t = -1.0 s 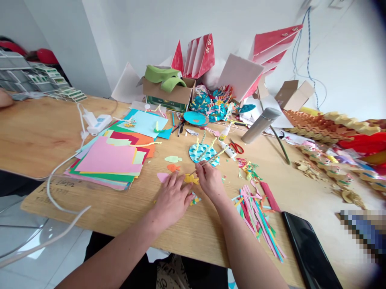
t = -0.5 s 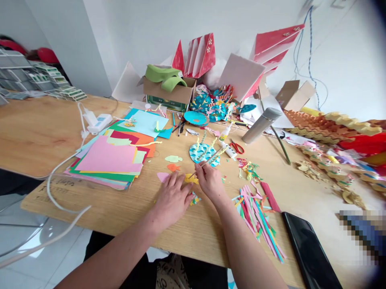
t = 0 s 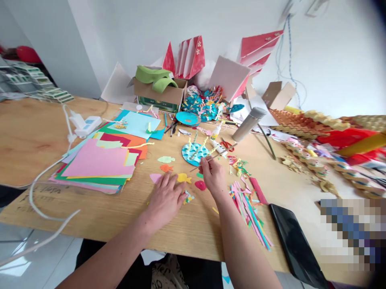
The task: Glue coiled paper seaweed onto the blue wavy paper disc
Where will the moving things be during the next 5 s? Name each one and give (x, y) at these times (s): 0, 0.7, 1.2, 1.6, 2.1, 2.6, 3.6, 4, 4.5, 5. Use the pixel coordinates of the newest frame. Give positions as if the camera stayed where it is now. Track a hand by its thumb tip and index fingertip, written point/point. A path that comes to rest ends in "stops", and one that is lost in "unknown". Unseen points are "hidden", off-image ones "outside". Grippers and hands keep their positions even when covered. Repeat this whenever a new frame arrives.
thin wooden stick tool: (209, 161) (230, 162) (223, 167) (220, 166) (221, 166) (221, 167) (221, 167) (221, 168) (236, 166) (237, 162)
left hand: (186, 193)/(186, 184) (206, 202)/(203, 190) (209, 203)/(206, 190) (209, 203)/(206, 190) (209, 204)/(206, 190) (208, 204)/(206, 191) (208, 204)/(206, 190) (208, 203)/(205, 190) (209, 203)/(206, 190) (216, 194)/(210, 183)
right hand: (202, 158)/(201, 168) (218, 163)/(215, 172) (213, 169)/(212, 179) (210, 171)/(210, 180) (212, 170)/(211, 179) (211, 170)/(210, 179) (212, 170)/(211, 180) (211, 171)/(211, 180) (222, 165)/(218, 172) (225, 161)/(222, 169)

